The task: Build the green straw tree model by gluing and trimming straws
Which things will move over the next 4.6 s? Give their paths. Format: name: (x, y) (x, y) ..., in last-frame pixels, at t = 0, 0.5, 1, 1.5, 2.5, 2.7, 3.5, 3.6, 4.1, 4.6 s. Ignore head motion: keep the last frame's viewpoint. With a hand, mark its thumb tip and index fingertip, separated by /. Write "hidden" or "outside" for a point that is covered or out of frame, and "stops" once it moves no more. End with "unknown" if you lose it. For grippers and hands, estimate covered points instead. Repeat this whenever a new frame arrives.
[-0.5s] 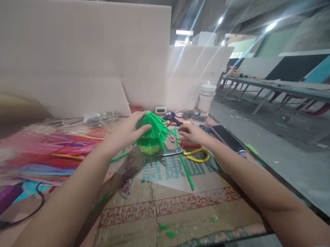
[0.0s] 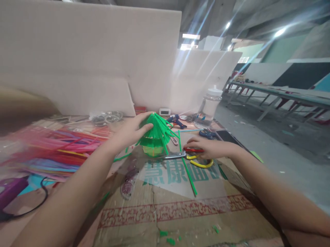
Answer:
scissors with red and yellow handles: (188, 156) (197, 150) (206, 157) (187, 158) stops
blue hot glue gun: (176, 121) (176, 121) (176, 121) (176, 121) (186, 114) (196, 111) (191, 136) stops
left hand: (153, 124)/(155, 113) (159, 126)/(154, 114) (159, 127)/(155, 112) (160, 128)/(155, 113) (158, 127)/(157, 114) (155, 123)/(154, 113) stops
right hand: (199, 156)/(184, 150) (203, 154)/(194, 149) (212, 165)/(197, 155) (188, 153)/(183, 150) (181, 119)/(182, 121) (188, 119)/(185, 118) (184, 145)/(190, 143) stops

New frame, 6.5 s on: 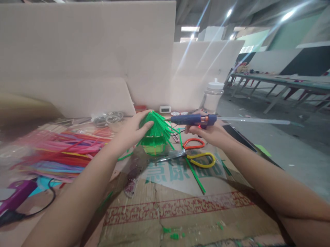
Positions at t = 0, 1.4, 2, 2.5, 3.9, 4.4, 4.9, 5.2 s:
blue hot glue gun: (196, 121) (178, 119) stops
left hand: (153, 122)/(154, 111) (153, 122)/(153, 112) (153, 121)/(153, 111) (154, 121)/(153, 111) (158, 125)/(153, 111) (157, 124)/(154, 112) (159, 134)/(157, 111) (162, 139)/(158, 109)
right hand: (187, 128)/(188, 124) (178, 134)/(180, 143) (163, 145)/(169, 148) (163, 145)/(169, 145) (164, 146)/(168, 147) (169, 139)/(170, 139) (164, 140)/(166, 141) (165, 141)/(167, 143)

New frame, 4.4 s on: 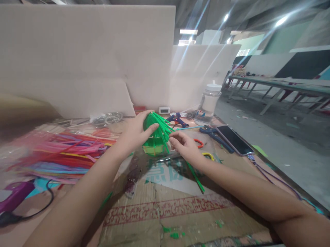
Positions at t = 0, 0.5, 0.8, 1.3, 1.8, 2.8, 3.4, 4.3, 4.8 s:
green straw tree model: (156, 134) (157, 134) (158, 134) (159, 134) (158, 134) (155, 132) (148, 132) stops
scissors with red and yellow handles: (198, 150) (198, 150) (198, 150) (198, 150) (198, 150) (187, 151) (207, 145) (193, 148) (191, 148)
left hand: (157, 124)/(154, 112) (159, 134)/(157, 112) (161, 139)/(158, 110) (162, 138)/(160, 110) (163, 130)/(159, 113) (159, 139)/(152, 106) (148, 135)/(155, 113) (148, 137)/(156, 114) (149, 137)/(157, 115)
right hand: (168, 139)/(170, 140) (164, 141)/(166, 142) (164, 141)/(166, 144) (164, 140)/(166, 144) (163, 141)/(166, 145) (190, 154)/(184, 148) (209, 156)/(197, 148) (192, 158)/(191, 153) (190, 157)/(189, 154)

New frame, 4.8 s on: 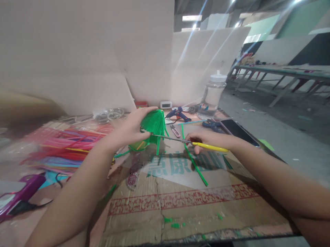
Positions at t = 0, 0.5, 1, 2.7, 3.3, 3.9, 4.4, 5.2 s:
scissors with red and yellow handles: (192, 143) (192, 144) (192, 145) hidden (198, 138) stops
short green straw piece: hidden hidden (143, 191) (143, 191) (143, 191) (144, 192) (164, 133) (163, 123)
left hand: (149, 132)/(157, 110) (149, 133)/(159, 110) (149, 131)/(156, 107) (151, 116)/(150, 109) (156, 123)/(151, 108) stops

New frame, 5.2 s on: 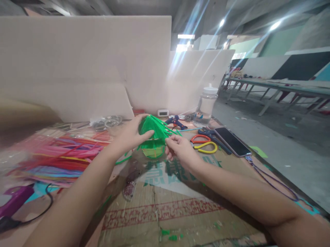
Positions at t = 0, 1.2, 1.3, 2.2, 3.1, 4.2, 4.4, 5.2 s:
blue hot glue gun: (175, 123) (175, 123) (175, 123) (175, 123) (186, 112) (188, 136) stops
short green straw piece: (161, 131) (176, 125) (172, 130) hidden hidden hidden hidden hidden
right hand: (164, 138)/(168, 143) (177, 130)/(178, 132) (176, 133)/(178, 135) (184, 123)/(187, 126) (183, 118)/(182, 119) (180, 142)/(186, 141) (179, 143)/(188, 142) (180, 143)/(184, 141)

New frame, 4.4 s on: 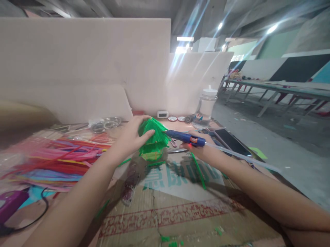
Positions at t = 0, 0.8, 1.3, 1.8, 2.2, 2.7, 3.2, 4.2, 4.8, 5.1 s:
blue hot glue gun: (188, 139) (187, 140) (188, 139) (187, 139) (186, 140) (185, 141) (186, 141) (188, 138) (177, 126) (174, 123)
left hand: (153, 130)/(151, 119) (153, 131)/(151, 119) (153, 131)/(152, 119) (153, 131)/(151, 119) (152, 131)/(150, 119) (151, 131)/(149, 119) (151, 131)/(149, 119) (148, 128)/(149, 117) (143, 125)/(146, 116) (135, 124)/(140, 120)

